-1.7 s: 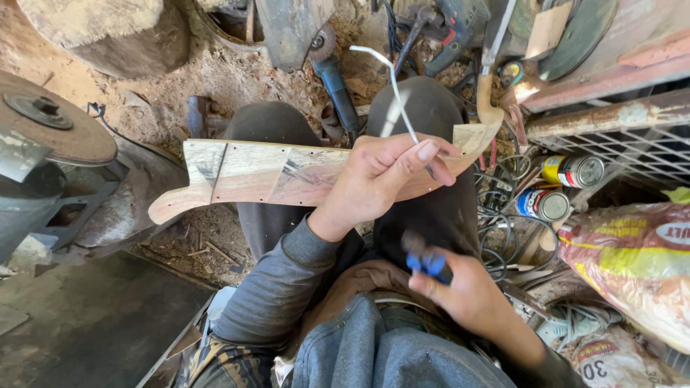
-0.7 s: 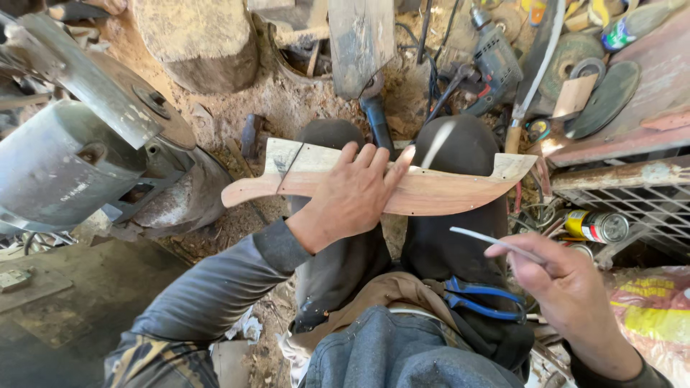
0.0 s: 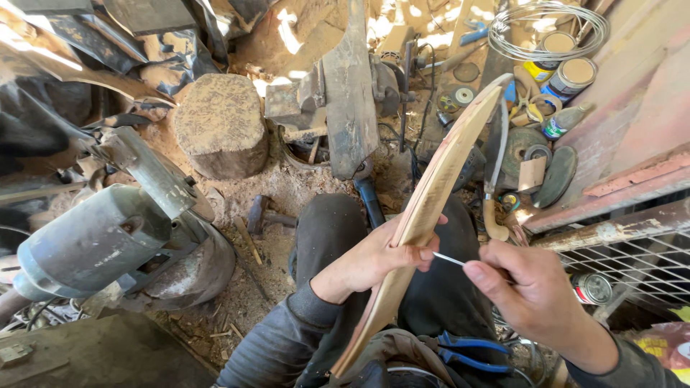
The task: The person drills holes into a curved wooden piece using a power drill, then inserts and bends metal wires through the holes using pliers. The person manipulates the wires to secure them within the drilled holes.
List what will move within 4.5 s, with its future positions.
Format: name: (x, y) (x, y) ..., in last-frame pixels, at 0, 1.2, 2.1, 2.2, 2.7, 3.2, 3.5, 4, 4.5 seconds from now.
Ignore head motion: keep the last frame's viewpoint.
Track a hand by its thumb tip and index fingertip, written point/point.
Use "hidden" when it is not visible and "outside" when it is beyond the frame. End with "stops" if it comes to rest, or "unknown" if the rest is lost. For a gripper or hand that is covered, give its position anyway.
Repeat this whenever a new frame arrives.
curved wooden sheath piece with drilled holes: (420, 219) (420, 236) (409, 236) (396, 232) (372, 240) (371, 241) (369, 238) (380, 243) (372, 237)
bent metal wire: (461, 263) (475, 269) (429, 264) (420, 268) (442, 260) (435, 255) (406, 276) (430, 282) (423, 272)
left hand: (425, 260)/(446, 221) (425, 274)/(449, 216) (420, 281)/(427, 218) (412, 280)/(412, 212) (397, 289)/(395, 215) (400, 289)/(390, 214) (399, 285)/(386, 213) (402, 294)/(398, 213) (400, 283)/(388, 210)
right hand: (471, 271)/(493, 281) (447, 281)/(460, 273) (439, 279)/(431, 273) (438, 288)/(430, 286) (417, 285)/(414, 276) (409, 284)/(410, 273) (422, 275)/(423, 294) (433, 290)/(469, 291) (429, 276)/(463, 299)

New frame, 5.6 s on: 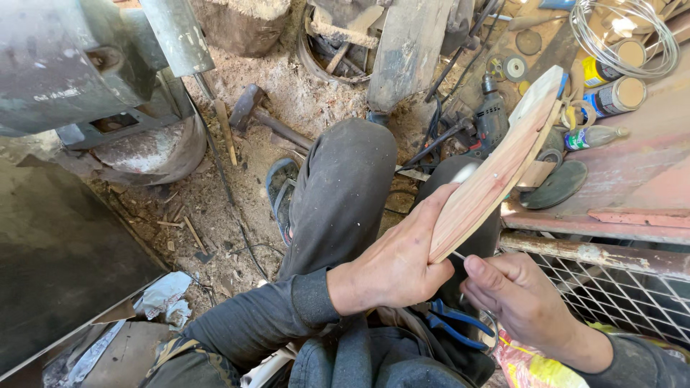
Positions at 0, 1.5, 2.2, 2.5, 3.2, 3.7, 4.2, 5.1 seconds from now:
curved wooden sheath piece with drilled holes: (466, 209) (439, 185) (397, 177) (355, 136) (457, 199) stops
bent metal wire: (464, 259) (480, 226) (444, 196) (364, 102) (423, 160) stops
blue-handled cutting pliers: (451, 320) (451, 320) (451, 320) (427, 326) (387, 279) (381, 264) (376, 278) (382, 268)
left hand: (444, 260)/(453, 179) (429, 231)/(427, 152) (386, 209)/(398, 179) (357, 167)/(359, 116) (367, 259)/(375, 251) (376, 222)/(377, 206) (381, 272)/(381, 265) (415, 209)/(416, 223)
right hand: (466, 271)/(490, 287) (544, 363)/(524, 357) outside (415, 344)/(440, 309) (383, 283)/(373, 299) (379, 267)/(372, 291) (363, 296)/(367, 297) (382, 266)/(361, 271)

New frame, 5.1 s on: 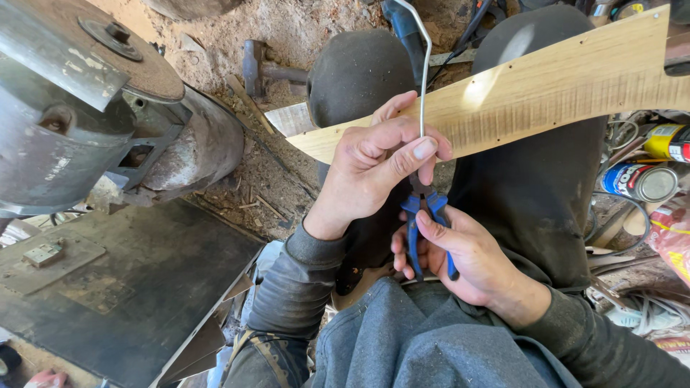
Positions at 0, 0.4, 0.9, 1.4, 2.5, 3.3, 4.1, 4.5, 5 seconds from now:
curved wooden sheath piece with drilled holes: (485, 109) (485, 109) (485, 109) (483, 100) (563, 95) (538, 124) (530, 129) (523, 131) (518, 130)
bent metal wire: (425, 75) (425, 74) (558, 233) (521, 224) (596, 198) (507, 192) (588, 176) (507, 192) hidden
blue-handled cutting pliers: (426, 216) (424, 211) (516, 272) stops
left hand: (429, 145)/(440, 160) (416, 138)/(432, 145) (488, 274)/(476, 262) (453, 148)/(458, 51) (477, 203)/(513, 176) (479, 220)/(522, 122) (481, 212)/(514, 117) (479, 217)/(512, 114) (487, 210)/(500, 110)
right hand: (426, 212)/(406, 222) (420, 202)/(408, 232) (510, 325)/(549, 262) (536, 234)/(530, 249) (520, 197)/(583, 230) (520, 200)/(547, 227) (530, 204)/(563, 205) (505, 201)/(542, 213) (500, 188)/(508, 209)

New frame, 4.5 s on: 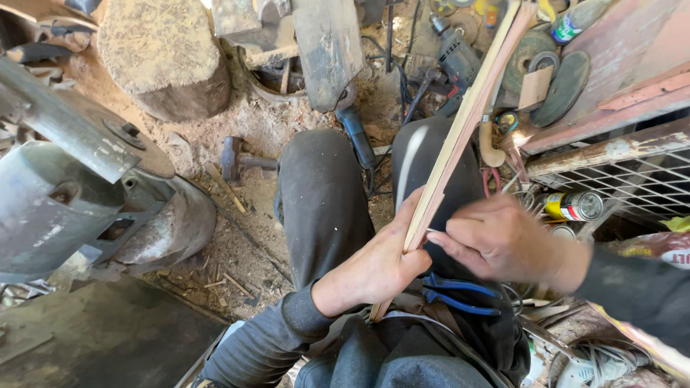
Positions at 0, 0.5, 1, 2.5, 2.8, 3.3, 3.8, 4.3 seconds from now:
curved wooden sheath piece with drilled holes: (436, 185) (434, 186) (439, 193) (445, 193) (446, 195) (445, 197) stops
bent metal wire: (437, 233) hidden hidden (446, 247) hidden hidden hidden hidden
left hand: (420, 255)/(429, 177) (425, 248)/(423, 176) (434, 254)/(434, 180) (434, 266)/(415, 184) (439, 267)/(414, 185) (439, 270)/(414, 186) stops
right hand: (436, 239)/(463, 246) (433, 233)/(443, 250) (454, 232)/(462, 259) (468, 253)/(455, 245) (471, 253)/(460, 236) (460, 256)/(450, 237) (472, 255)/(462, 240) (467, 254)/(456, 240)

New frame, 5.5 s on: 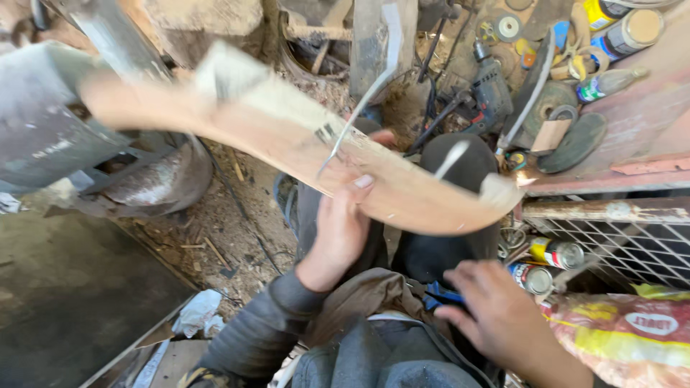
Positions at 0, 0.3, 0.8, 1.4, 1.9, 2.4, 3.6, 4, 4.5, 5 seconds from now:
curved wooden sheath piece with drilled holes: (318, 153) (413, 200) (445, 188) stops
bent metal wire: (367, 97) (410, 151) (402, 184) (396, 171) (401, 159) (409, 152) (405, 172) (444, 225) (440, 249) hidden
blue-handled cutting pliers: (442, 296) (438, 308) (423, 284) (403, 264) (444, 271) (459, 236) (474, 219) (455, 295) stops
left hand: (369, 186)/(368, 144) (443, 201)/(461, 201) (387, 264)/(395, 254) (417, 185)/(430, 203) (417, 168)/(431, 192) (424, 160)/(437, 184) (413, 141)/(428, 159) (440, 238)/(451, 257) (422, 240)/(441, 238) (433, 271)/(454, 230)
right hand: (444, 312)/(454, 277) (433, 319)/(454, 298) (410, 298)/(410, 311) (404, 265)/(400, 291) (441, 294)/(447, 275) (475, 258)/(487, 253) (496, 243)/(501, 217) (463, 293)/(486, 252) (458, 260)/(460, 249) (436, 284)/(446, 305)

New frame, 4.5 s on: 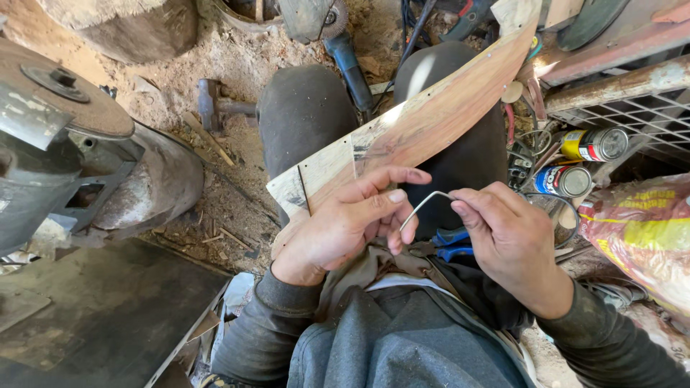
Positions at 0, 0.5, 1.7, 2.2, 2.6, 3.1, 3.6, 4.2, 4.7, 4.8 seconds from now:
curved wooden sheath piece with drilled holes: (404, 135) (404, 135) (333, 102) (326, 122) (381, 162) (387, 143) (391, 142) (385, 154) (374, 156) (369, 160)
bent metal wire: (437, 194) hidden (468, 106) (445, 139) (458, 164) (459, 147) (458, 138) (445, 206) (432, 171) (431, 171)
left hand: (400, 198)/(426, 187) (419, 230)/(435, 177) (316, 121)/(369, 32) (292, 70)/(373, 66) (371, 165)/(424, 138) (388, 189)/(416, 158) (386, 200)/(421, 153) (391, 215)/(370, 90) (383, 209)/(373, 91) (384, 212)/(382, 92)
right hand: (452, 206)/(453, 193) (435, 236)/(453, 254) (473, 127)/(462, 122) (457, 155)/(446, 147) (428, 174)/(434, 168) (424, 167)/(438, 161) (425, 168)/(429, 155) (420, 182)/(420, 183) (457, 174)/(421, 192) (460, 188)/(432, 208)

